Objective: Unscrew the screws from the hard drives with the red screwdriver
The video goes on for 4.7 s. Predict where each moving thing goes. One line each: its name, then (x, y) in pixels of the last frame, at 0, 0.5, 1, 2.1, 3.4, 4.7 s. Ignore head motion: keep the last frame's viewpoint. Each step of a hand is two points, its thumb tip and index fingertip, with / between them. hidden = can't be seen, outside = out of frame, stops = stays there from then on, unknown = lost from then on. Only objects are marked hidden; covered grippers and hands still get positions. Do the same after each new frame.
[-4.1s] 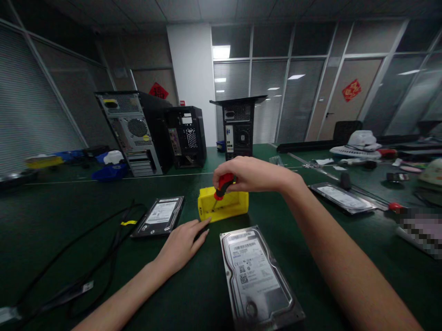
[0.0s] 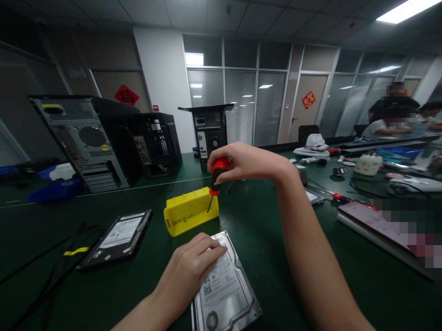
red and black screwdriver: (215, 185) (233, 189) (228, 199) (229, 205) (232, 207) (237, 209)
left hand: (219, 255)/(229, 253) (222, 255)/(219, 239) (224, 260)/(221, 238) (232, 261)/(228, 239) (244, 262)/(237, 236) (239, 260)/(238, 234)
right hand: (218, 183)/(211, 173) (231, 174)/(226, 160) (224, 188)/(218, 169) (221, 196)/(219, 178) (225, 194)/(220, 181) (230, 196)/(227, 184)

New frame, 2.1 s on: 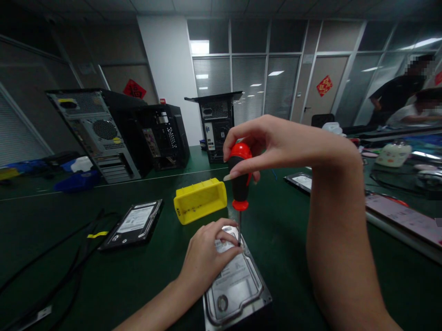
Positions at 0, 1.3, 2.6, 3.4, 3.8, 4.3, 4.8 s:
red and black screwdriver: (240, 191) (243, 194) (248, 196) (246, 196) (245, 196) (250, 198) (248, 199)
left hand: (242, 249)/(237, 227) (254, 250)/(247, 226) (249, 248)/(248, 223) (248, 249)/(250, 227) (250, 256)/(254, 245) (259, 250)/(253, 255) outside/(239, 234)
right hand: (232, 181)/(229, 164) (236, 180)/(231, 168) (242, 182)/(238, 171) (240, 183)/(235, 171) (239, 185)/(233, 171) (242, 188)/(243, 170) (234, 188)/(235, 181)

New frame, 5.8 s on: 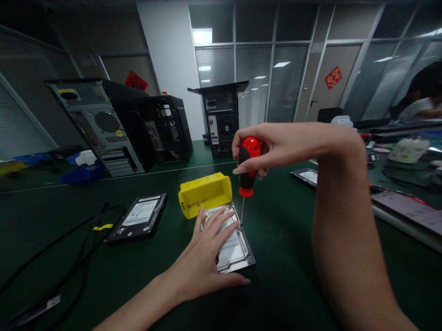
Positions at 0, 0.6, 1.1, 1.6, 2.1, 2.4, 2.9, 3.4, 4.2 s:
left hand: (247, 290)/(243, 223) (246, 277)/(252, 235) (249, 233)/(245, 227) (251, 236)/(245, 229) stops
right hand: (241, 174)/(235, 160) (227, 148)/(226, 153) (236, 166)/(224, 155) (233, 138)/(225, 152) (230, 144)/(220, 153) (232, 153)/(235, 159) (232, 147)/(228, 154) (237, 168)/(226, 151) (241, 170)/(229, 158)

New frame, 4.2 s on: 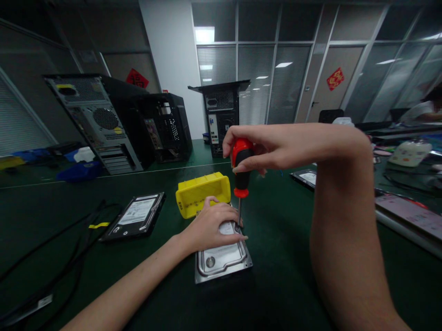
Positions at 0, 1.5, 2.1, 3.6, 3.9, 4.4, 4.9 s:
red and black screwdriver: (242, 181) (241, 184) (238, 184) (230, 181) (234, 180) stops
right hand: (239, 171)/(227, 158) (238, 177)/(227, 164) (211, 169)/(227, 167) (210, 160)/(217, 160) (218, 158)/(225, 158) stops

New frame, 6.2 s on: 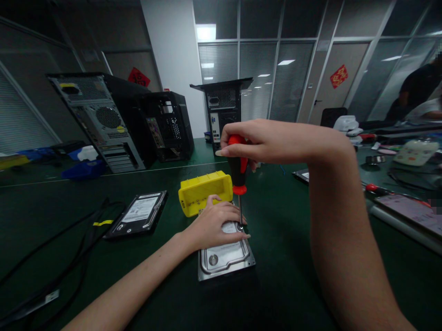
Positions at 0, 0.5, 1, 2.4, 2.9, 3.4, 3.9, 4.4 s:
right hand: (221, 156)/(229, 157) (220, 157)/(228, 156) (220, 159)/(228, 155) (224, 136)/(223, 153) (207, 145)/(228, 162) (209, 141)/(232, 155) (214, 140)/(235, 155) (205, 150)/(220, 162)

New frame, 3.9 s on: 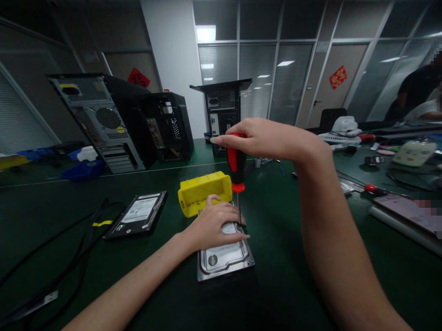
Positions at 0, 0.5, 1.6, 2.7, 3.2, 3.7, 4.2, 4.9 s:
red and black screwdriver: (238, 177) (233, 180) (230, 180) (229, 180) (242, 178) (246, 179) (246, 180) (226, 183)
right hand: (213, 141)/(235, 156) (204, 150)/(219, 162) (206, 158)/(207, 155) (208, 165)/(210, 154) (233, 161)/(229, 154) (241, 163)/(235, 156) (236, 165)/(234, 155) (202, 160)/(206, 151)

